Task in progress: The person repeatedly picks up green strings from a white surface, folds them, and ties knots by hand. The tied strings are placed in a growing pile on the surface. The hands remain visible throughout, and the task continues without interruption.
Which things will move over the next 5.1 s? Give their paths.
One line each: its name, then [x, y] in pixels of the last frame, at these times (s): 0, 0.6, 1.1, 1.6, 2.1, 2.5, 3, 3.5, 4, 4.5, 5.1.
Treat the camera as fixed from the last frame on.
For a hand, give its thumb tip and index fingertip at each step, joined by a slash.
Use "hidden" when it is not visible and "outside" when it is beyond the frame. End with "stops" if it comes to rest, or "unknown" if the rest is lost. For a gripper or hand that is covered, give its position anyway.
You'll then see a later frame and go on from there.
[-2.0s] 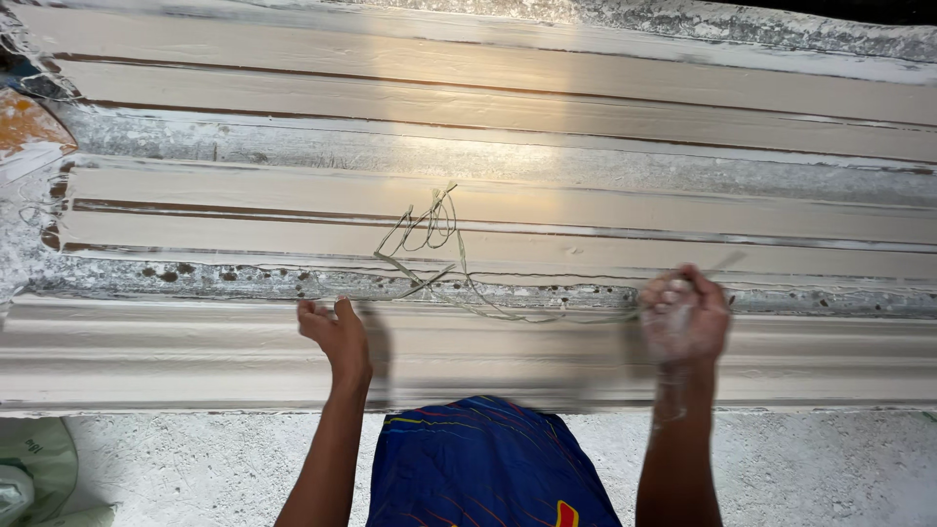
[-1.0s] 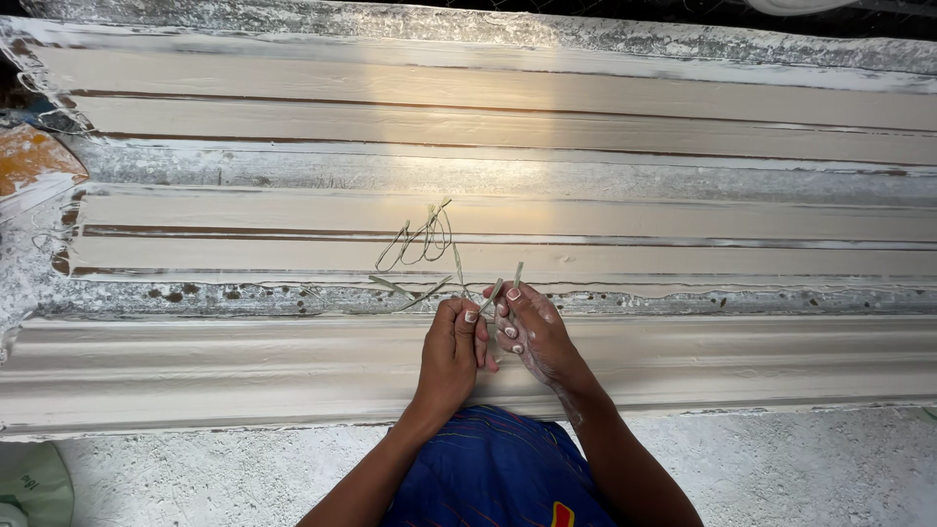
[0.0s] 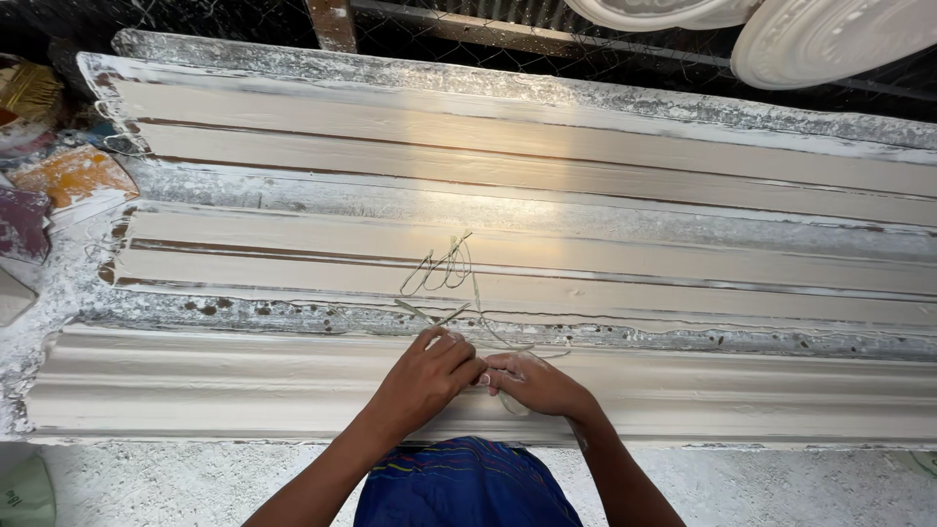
green string: [501, 389] [489, 317] [457, 299] [468, 341] [455, 338] [445, 339] [443, 333] [435, 327] [443, 322] [447, 321] [450, 318]
left hand: [464, 371]/[477, 358] [441, 340]/[448, 332] [441, 351]/[440, 343] [439, 379]/[438, 374] [433, 347]/[441, 343] [434, 326]/[440, 329] [430, 339]/[435, 328] [426, 331]/[433, 329] [435, 327]/[439, 327] [439, 331]/[444, 326] [431, 325]/[441, 321]
right hand: [490, 376]/[490, 378] [453, 341]/[438, 342] [455, 323]/[449, 321] [466, 368]/[466, 364] [450, 342]/[455, 334] [453, 333]/[463, 321] [452, 332]/[455, 329] [442, 339]/[440, 320] [448, 331]/[447, 324] [460, 325]/[459, 318] [450, 327]/[446, 315]

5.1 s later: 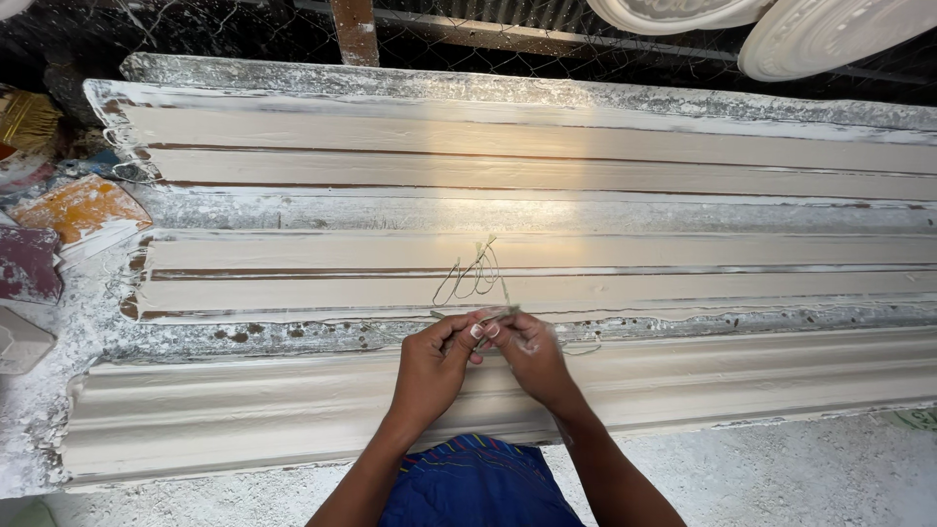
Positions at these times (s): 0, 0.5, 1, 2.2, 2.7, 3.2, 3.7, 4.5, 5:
green string: [490, 319] [496, 344] [485, 337] [432, 356] [467, 356] [450, 357] [406, 275] stops
green string: hidden [477, 323] [477, 323] [477, 323] [477, 323] [477, 323] [470, 330] [499, 340] [481, 339]
left hand: [476, 327]/[482, 323] [471, 339]/[465, 362] [470, 358]/[490, 357] [417, 327]/[409, 324] [461, 389]/[458, 393] [433, 339]/[422, 338] [392, 293]/[397, 290] [499, 356]/[497, 348] [458, 338]/[464, 338]
right hand: [491, 328]/[484, 316] [532, 335]/[532, 351] [512, 320]/[504, 313] [457, 379]/[469, 376] [482, 340]/[485, 337] [475, 364]/[482, 363] [483, 339]/[484, 330] [503, 340]/[474, 354] [504, 309]/[492, 318]

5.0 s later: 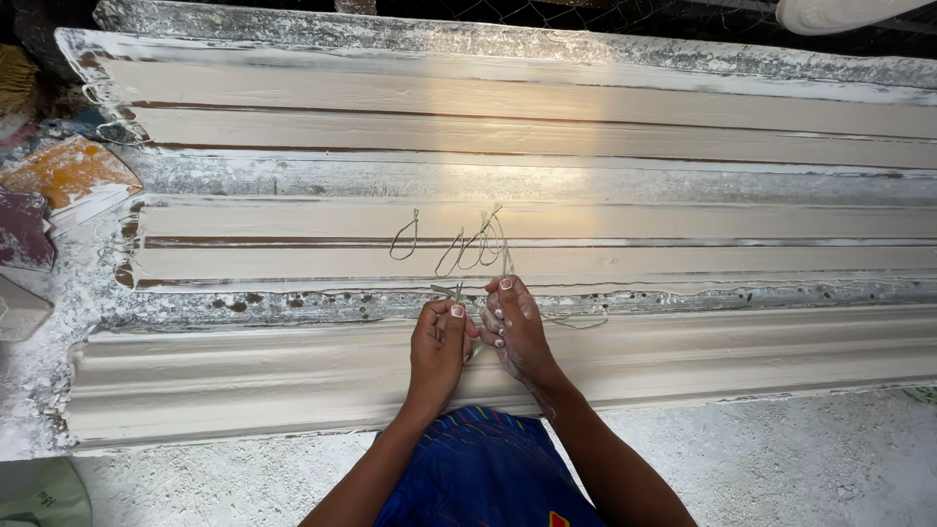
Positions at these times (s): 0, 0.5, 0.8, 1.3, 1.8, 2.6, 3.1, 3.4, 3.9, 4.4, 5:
green string: [480, 319] [482, 303] [478, 314] [471, 334] [503, 282] [483, 293] [500, 339] [486, 326] [497, 327] [501, 319] [484, 316]
left hand: [459, 312]/[465, 312] [474, 307]/[480, 310] [476, 306]/[481, 313] [443, 338]/[462, 327] [457, 307]/[458, 304] [481, 350]/[489, 339] [487, 362]/[485, 362] [478, 322]/[483, 325] [497, 324]/[492, 319] [488, 323]/[494, 312] [476, 313]/[482, 312]
right hand: [508, 282]/[494, 291] [493, 290]/[473, 295] [484, 294]/[465, 300] [473, 335]/[469, 337] [472, 311]/[456, 296] [485, 324]/[477, 318] [494, 359]/[488, 355] [493, 321]/[496, 316] [508, 331]/[528, 325] [503, 318]/[507, 315] [487, 322]/[486, 306]

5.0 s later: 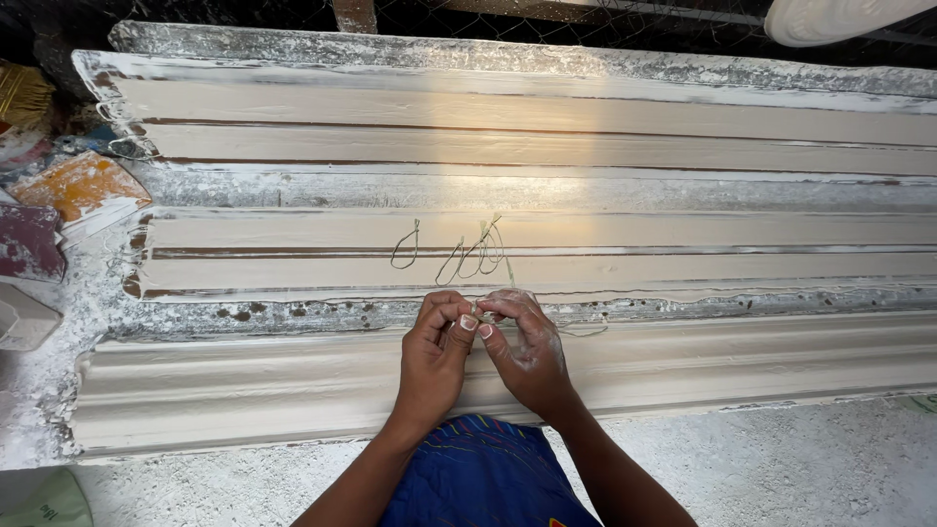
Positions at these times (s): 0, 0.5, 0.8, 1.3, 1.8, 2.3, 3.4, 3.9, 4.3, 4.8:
green string: [482, 316] [495, 310] [503, 307] [502, 308] [504, 327] [489, 305] [504, 321] [496, 316] [494, 324] [498, 330]
left hand: [476, 318]/[482, 317] [488, 315]/[489, 310] [498, 318]/[496, 306] [490, 325]/[495, 323] [477, 323]/[475, 348] [453, 318]/[467, 316] [492, 354]/[488, 358] [466, 328]/[480, 337] [481, 331]/[471, 334] [472, 349]/[487, 370]
right hand: [487, 327]/[486, 311] [501, 313]/[496, 307] [515, 308]/[512, 301] [497, 320]/[492, 303] [545, 319]/[547, 337] [544, 298]/[522, 296] [533, 295]/[537, 300] [528, 294]/[531, 298] [515, 307]/[520, 310] [519, 302]/[521, 309]

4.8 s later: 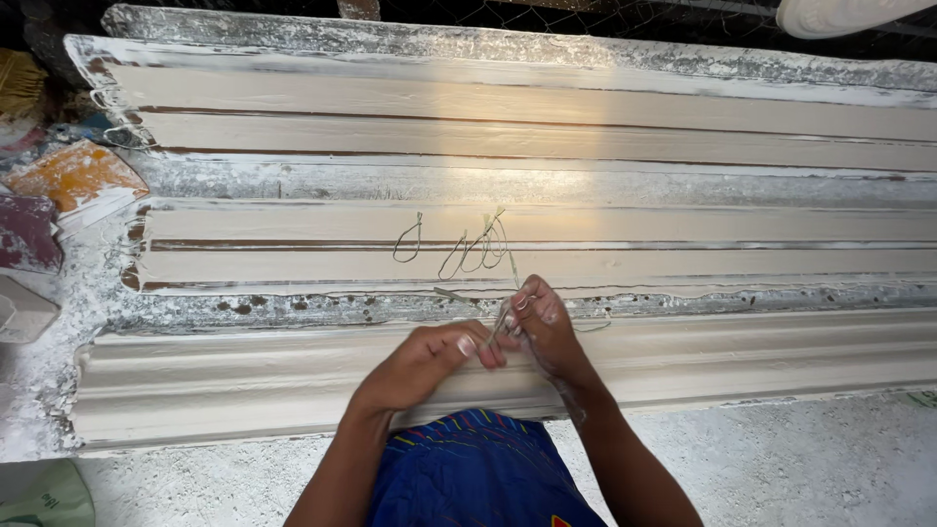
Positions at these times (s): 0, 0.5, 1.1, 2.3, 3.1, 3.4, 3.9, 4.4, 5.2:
green string: [498, 325] [451, 324] [407, 268] [397, 239] stops
green string: [458, 296] [458, 296] [468, 293] [490, 323] [667, 289] [711, 283] [699, 292] [753, 324] [766, 265]
left hand: [472, 345]/[487, 366] [435, 287]/[426, 295] [420, 267]/[431, 274] [442, 295]/[459, 304] [546, 316]/[555, 333] [555, 315]/[560, 333] [562, 324]/[552, 300] [536, 319]/[549, 309] [579, 317]/[577, 308]
right hand: [519, 296]/[521, 303] [473, 338]/[481, 339] [508, 301]/[505, 292] [525, 347]/[510, 345] [559, 295]/[531, 304] [571, 295]/[540, 302] [562, 297]/[552, 317] [575, 318]/[557, 317] [575, 284]/[555, 283]

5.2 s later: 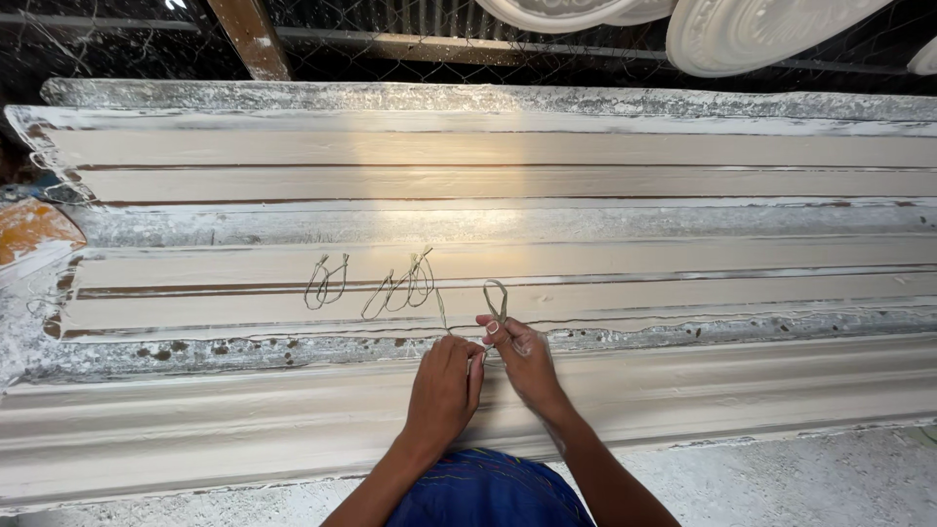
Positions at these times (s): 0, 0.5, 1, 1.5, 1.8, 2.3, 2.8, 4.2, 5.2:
green string: [496, 307] [511, 371] [469, 358] [476, 341] [465, 341] [449, 346] [469, 344] [489, 349] [488, 365]
left hand: [481, 360]/[478, 351] [494, 391]/[499, 385] [465, 338]/[471, 344] [461, 340]/[471, 335] [451, 349]/[456, 336] [443, 351]/[449, 348] [462, 342]/[466, 343] [470, 354]/[468, 377] [477, 387]/[489, 381]
right hand: [489, 327]/[477, 326] [501, 389]/[492, 388] [479, 347]/[474, 336] [480, 341]/[488, 341] [469, 343]/[470, 338] [459, 352]/[454, 336] [472, 349]/[471, 342] [493, 351]/[493, 364] [510, 349]/[513, 349]

